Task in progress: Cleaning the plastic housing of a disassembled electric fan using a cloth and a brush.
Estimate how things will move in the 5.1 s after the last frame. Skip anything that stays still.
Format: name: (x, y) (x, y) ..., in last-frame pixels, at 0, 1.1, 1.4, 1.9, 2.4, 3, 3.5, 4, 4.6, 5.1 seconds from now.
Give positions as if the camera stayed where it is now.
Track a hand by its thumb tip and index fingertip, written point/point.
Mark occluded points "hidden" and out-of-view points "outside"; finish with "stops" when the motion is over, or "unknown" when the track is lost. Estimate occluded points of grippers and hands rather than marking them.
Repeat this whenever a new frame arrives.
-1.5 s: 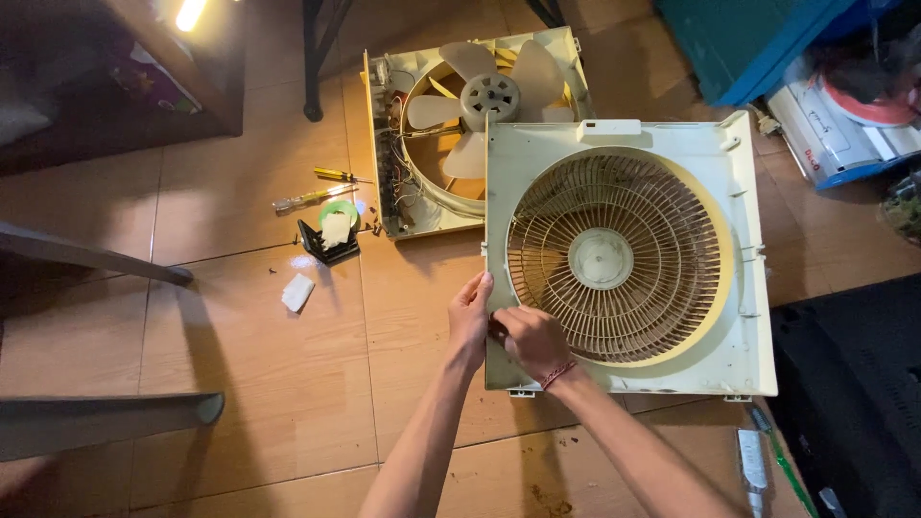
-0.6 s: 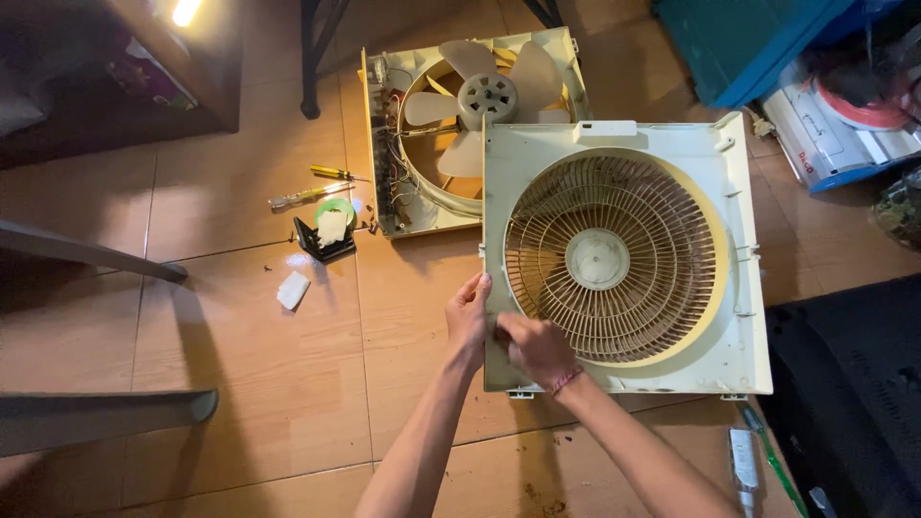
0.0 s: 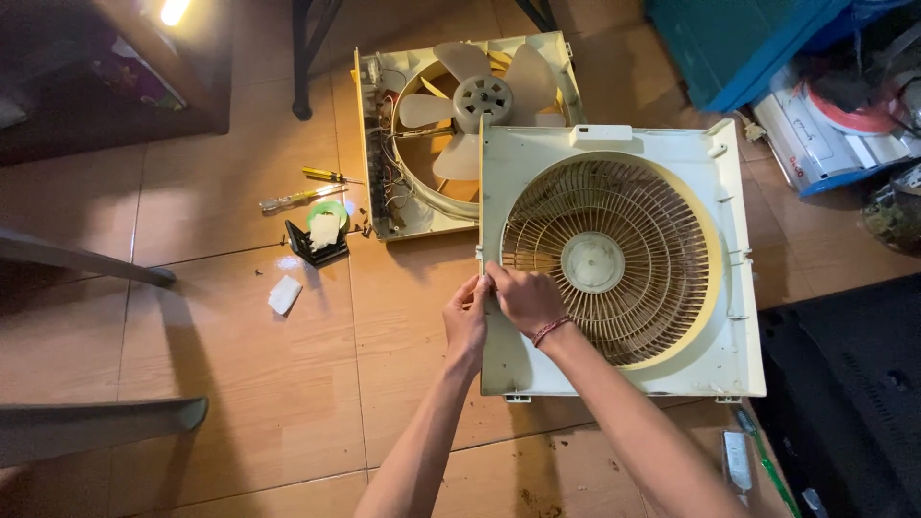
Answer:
small crumpled white cloth: hidden (526, 337) (565, 367) (612, 373) (620, 353) (585, 373) (611, 380) (649, 357) (642, 378) (692, 337)
left hand: (487, 279)/(483, 273) (488, 279)/(484, 275) (492, 281)/(489, 273) (490, 282)/(484, 272) (494, 285)/(487, 276) (500, 301)/(494, 293) (497, 303)/(493, 291) (495, 301)/(489, 289) stops
right hand: (502, 288)/(492, 275) (532, 347)/(530, 350) (573, 375)/(577, 379) (637, 375)/(619, 384) (646, 363)/(628, 357) (598, 376)/(589, 381) (631, 375)/(634, 386) (662, 370)/(652, 358) (667, 380)/(652, 385) (705, 345)/(697, 334)

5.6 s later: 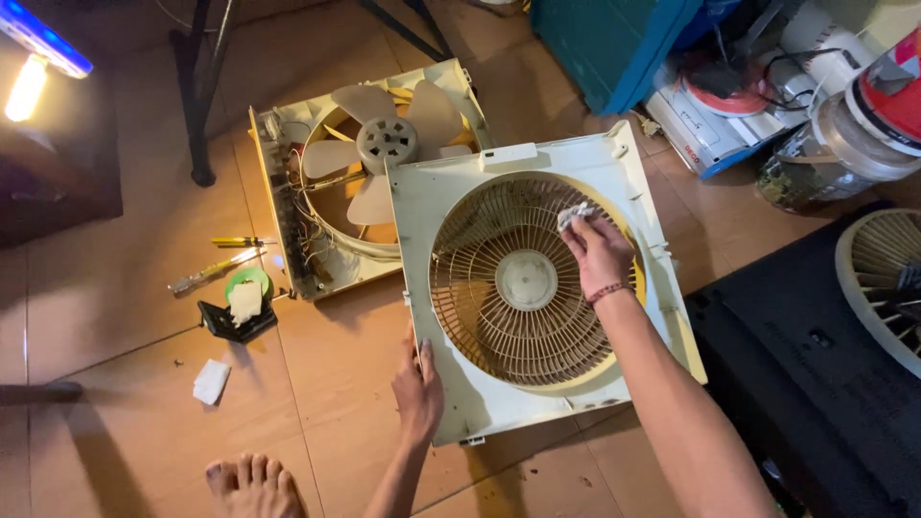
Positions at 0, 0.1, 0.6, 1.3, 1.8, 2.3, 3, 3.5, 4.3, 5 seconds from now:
cream square fan housing with round grille: (538, 282) (537, 280) (533, 278) (543, 275) (538, 274) (539, 274) (541, 268) (536, 275) (504, 293) (534, 271)
small crumpled white cloth: (574, 216) (574, 200) (568, 182) (505, 186) (542, 175) (545, 169) (441, 241) (445, 282) (407, 314) (408, 301)
left hand: (426, 345)/(414, 318) (426, 343)/(406, 312) (423, 343)/(405, 307) (423, 340)/(408, 300) (423, 343)/(408, 308) (422, 345)/(412, 313) (419, 341)/(405, 302) (426, 339)/(420, 320) (413, 341)/(389, 307) (406, 305)/(399, 291)
right hand: (579, 220)/(580, 214) (580, 203)/(582, 199) (573, 184)/(578, 186) (501, 196)/(508, 187) (544, 183)/(550, 177) (549, 174)/(555, 171) (440, 255)/(442, 242) (439, 302)/(449, 273) (427, 323)/(406, 309) (455, 305)/(461, 298)

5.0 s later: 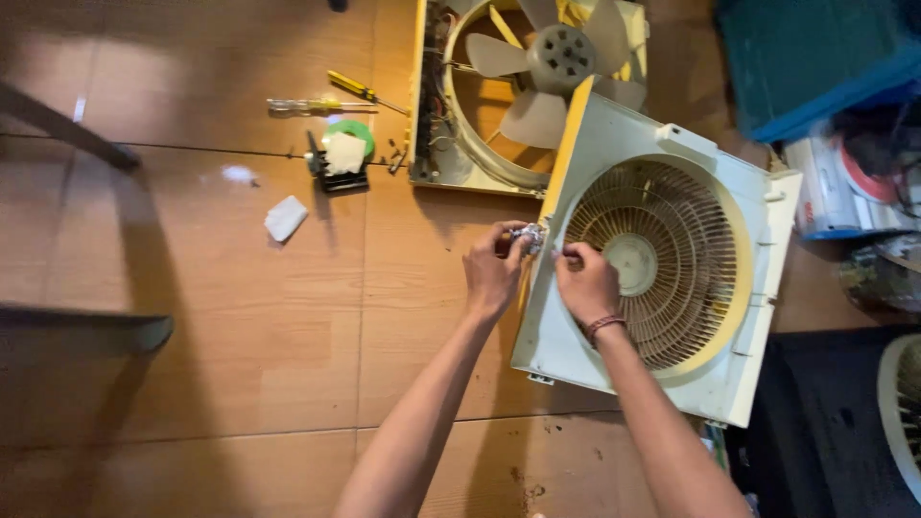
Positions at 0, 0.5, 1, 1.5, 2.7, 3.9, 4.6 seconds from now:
cream square fan housing with round grille: (655, 262) (653, 261) (650, 255) (654, 263) (652, 270) (655, 308) (655, 306)
small crumpled white cloth: (531, 237) (533, 261) (506, 360) (517, 262) (556, 149) (522, 229) (573, 192)
left hand: (528, 241)/(527, 224) (529, 273)/(538, 262) (503, 371)/(512, 359) (519, 273)/(522, 262) (561, 149)/(555, 140) (523, 230)/(522, 230) (579, 199)/(567, 193)
right hand: (556, 260)/(560, 255) (557, 259)/(558, 258) (556, 257)/(554, 257) (557, 261)/(552, 258) (550, 270)/(546, 258) (544, 293)/(542, 287) (545, 284)/(546, 282)

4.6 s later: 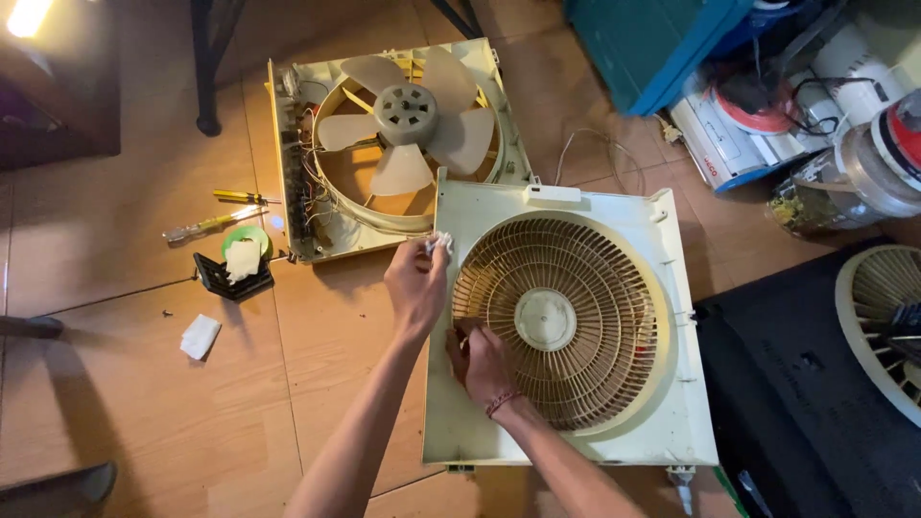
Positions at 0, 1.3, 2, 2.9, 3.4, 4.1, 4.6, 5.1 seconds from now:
cream square fan housing with round grille: (561, 324) (700, 320) (782, 331) (856, 367) (852, 359) (848, 364) (803, 339) (829, 354)
small crumpled white cloth: (440, 243) (550, 310) (722, 360) hidden hidden hidden (843, 324) (787, 303)
left hand: (445, 248)/(437, 244) (541, 312)/(562, 287) (716, 362)/(736, 342) (914, 336)/(918, 339) (869, 309)/(880, 309) (855, 310)/(851, 302) (857, 334)/(859, 317) (777, 296)/(785, 305)
right hand: (449, 333)/(454, 329) (765, 314)/(726, 283) outside/(915, 289) outside/(920, 292) (906, 369)/(892, 287) (907, 366)/(895, 269) (889, 369)/(896, 278) (919, 384)/(919, 296)

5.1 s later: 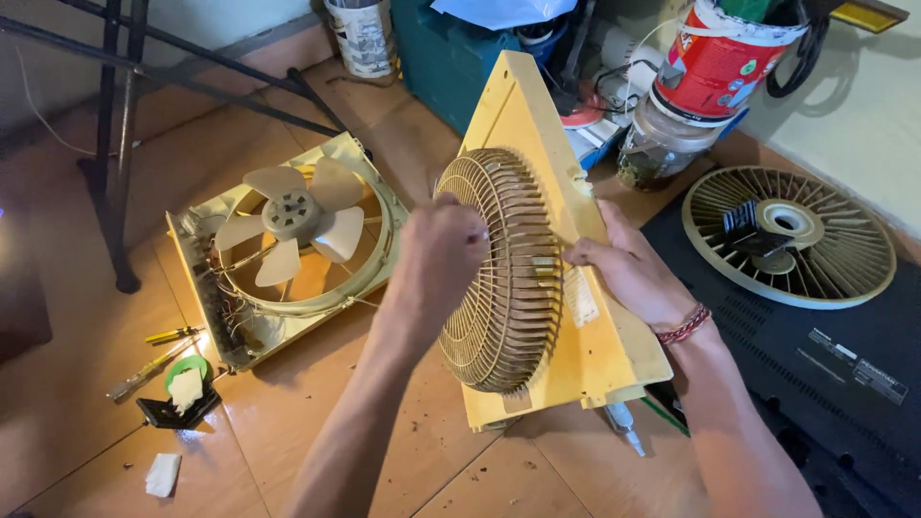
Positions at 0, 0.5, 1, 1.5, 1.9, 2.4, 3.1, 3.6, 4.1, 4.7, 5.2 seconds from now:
small crumpled white cloth: (482, 236) hidden hidden hidden (518, 220) (514, 230) (509, 244) (519, 253) (516, 259) (507, 262) (495, 261)
left hand: (470, 234)/(486, 238) (529, 223)/(531, 227) (537, 210)/(547, 223) (521, 210)/(539, 212) (505, 209)/(519, 222) (518, 218)/(530, 215) (503, 240)/(518, 240) (512, 262)/(522, 262) (502, 257)/(521, 250) (498, 262)/(502, 255) (498, 261)/(505, 250)
right hand: (576, 254)/(569, 201) (569, 260)/(565, 206) (574, 258)/(565, 214) (570, 266)/(563, 220) (570, 263)/(566, 216) (561, 258)/(553, 215) (585, 266)/(579, 215) (589, 267)/(581, 221) (581, 268)/(573, 219) (560, 266)/(560, 202) (560, 265)/(560, 205)

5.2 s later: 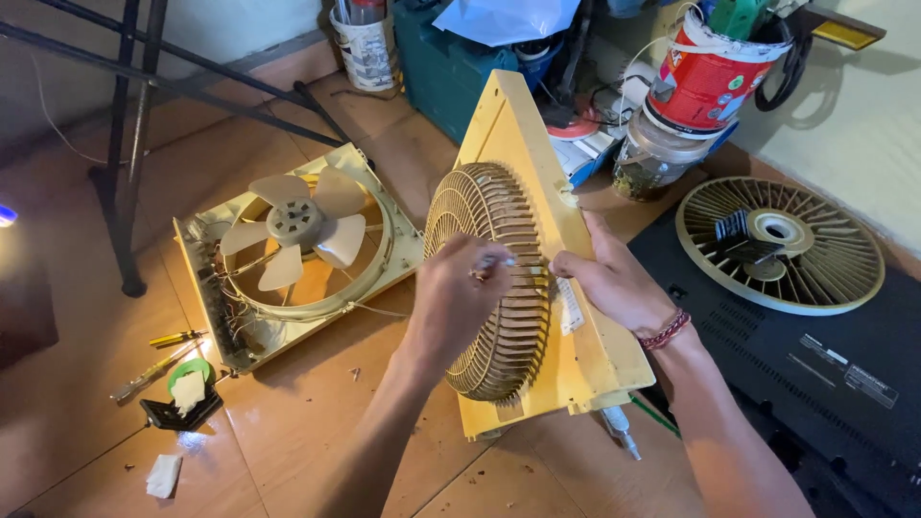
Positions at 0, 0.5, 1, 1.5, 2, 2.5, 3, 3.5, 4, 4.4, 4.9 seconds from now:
small crumpled white cloth: (498, 265) (494, 271) (503, 277) (492, 275) (480, 278) (488, 282) (471, 288) (473, 295) (476, 291) (488, 291) (484, 296)
left hand: (501, 264)/(508, 254) (500, 274)/(510, 266) (499, 279)/(501, 277) (494, 277)/(503, 266) (489, 276)/(493, 269) (500, 285)/(504, 277) (483, 282)/(486, 272) (486, 301)/(491, 289) (490, 296)/(487, 283) (497, 305)/(492, 291) (494, 301)/(484, 293)

